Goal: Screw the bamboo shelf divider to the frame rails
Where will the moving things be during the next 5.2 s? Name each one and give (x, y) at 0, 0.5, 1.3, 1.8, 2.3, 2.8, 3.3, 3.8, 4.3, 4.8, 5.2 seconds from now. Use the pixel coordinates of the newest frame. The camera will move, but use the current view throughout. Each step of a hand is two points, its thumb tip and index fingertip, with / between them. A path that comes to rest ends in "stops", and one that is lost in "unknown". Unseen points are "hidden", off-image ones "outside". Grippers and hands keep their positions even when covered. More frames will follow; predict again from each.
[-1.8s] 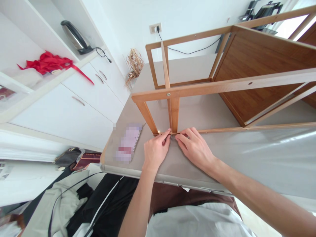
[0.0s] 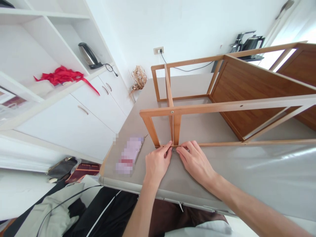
left hand: (169, 149)/(171, 142) (169, 150)/(169, 143) (169, 150)/(169, 145) (169, 149)/(169, 146) (169, 149)/(170, 145) (169, 150)/(169, 146) (169, 150)/(169, 145) (170, 150)/(169, 145) (170, 150)/(170, 145) (172, 154)/(169, 149) (172, 153)/(172, 151)

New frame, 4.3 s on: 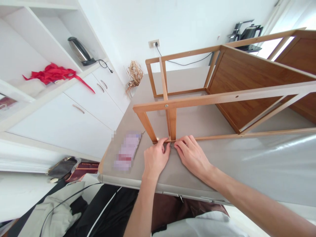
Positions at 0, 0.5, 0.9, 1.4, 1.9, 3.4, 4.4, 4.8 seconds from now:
left hand: (167, 145)/(167, 141) (170, 149)/(167, 144) (170, 149)/(170, 146) stops

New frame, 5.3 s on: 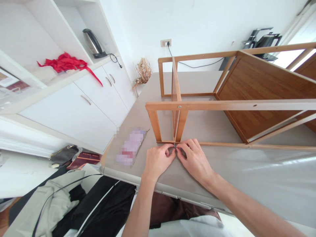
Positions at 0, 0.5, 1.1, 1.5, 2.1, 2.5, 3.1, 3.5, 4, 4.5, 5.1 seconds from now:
left hand: (172, 150)/(173, 147) (169, 147)/(169, 138) (170, 146)/(171, 140) (171, 146)/(171, 141) (171, 146)/(172, 142) (172, 150)/(173, 141) (174, 150)/(173, 140) (174, 150)/(173, 140) (173, 150)/(173, 140) (172, 149)/(172, 141) (174, 155)/(178, 154)

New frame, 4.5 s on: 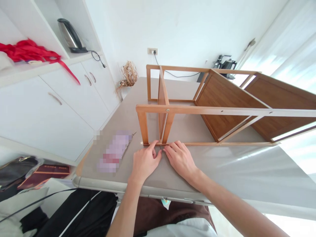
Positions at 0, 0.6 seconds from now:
left hand: (158, 152)/(159, 143) (162, 155)/(165, 155)

